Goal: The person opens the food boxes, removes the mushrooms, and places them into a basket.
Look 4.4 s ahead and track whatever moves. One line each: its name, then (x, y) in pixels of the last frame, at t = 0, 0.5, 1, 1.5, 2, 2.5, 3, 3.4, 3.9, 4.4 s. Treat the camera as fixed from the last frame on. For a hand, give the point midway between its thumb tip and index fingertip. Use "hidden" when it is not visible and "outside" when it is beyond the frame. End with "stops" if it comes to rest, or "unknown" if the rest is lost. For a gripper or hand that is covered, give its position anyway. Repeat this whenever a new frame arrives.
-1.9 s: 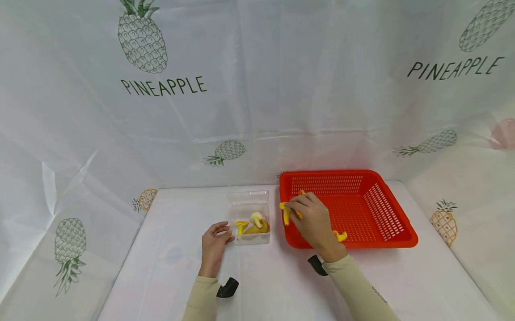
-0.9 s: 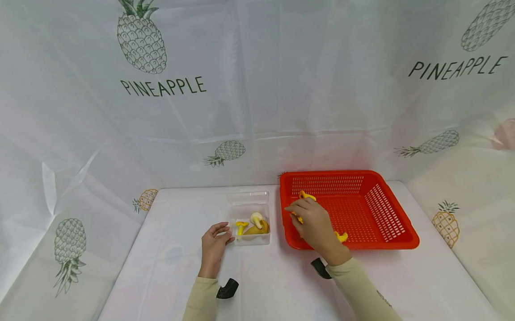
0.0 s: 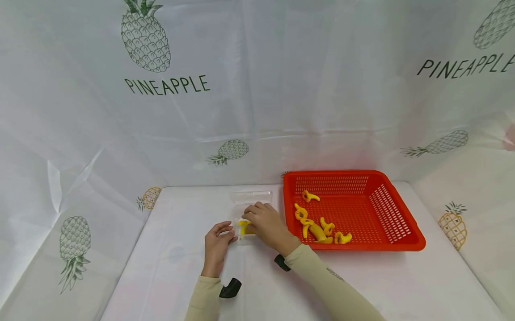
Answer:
bright yellow mushroom: (243, 226) (243, 226) (242, 228) (243, 228) (245, 222) (276, 215) (306, 224) (304, 235) stops
right hand: (244, 226) (242, 227) (242, 229) (242, 227) (245, 219) (281, 217) (311, 218) (305, 223) (274, 225) (255, 227)

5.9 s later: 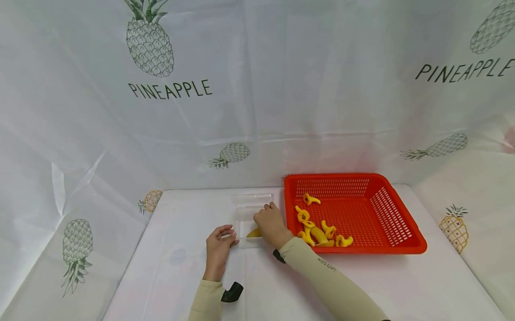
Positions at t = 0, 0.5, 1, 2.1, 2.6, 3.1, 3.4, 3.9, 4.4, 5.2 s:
pale cream mushroom: hidden (252, 219) (282, 209) (318, 230) stops
right hand: (261, 229) (259, 223) (292, 217) (320, 234) (294, 231) (267, 225) (264, 224) (261, 231) (264, 231) (258, 224)

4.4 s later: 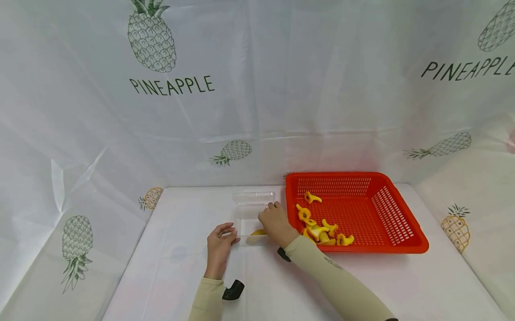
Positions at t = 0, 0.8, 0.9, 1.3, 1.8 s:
large ochre mushroom: (259, 232) (259, 227) (259, 226) (277, 224) (315, 221)
right hand: (266, 229) (260, 222) (260, 219) (278, 214) (315, 208)

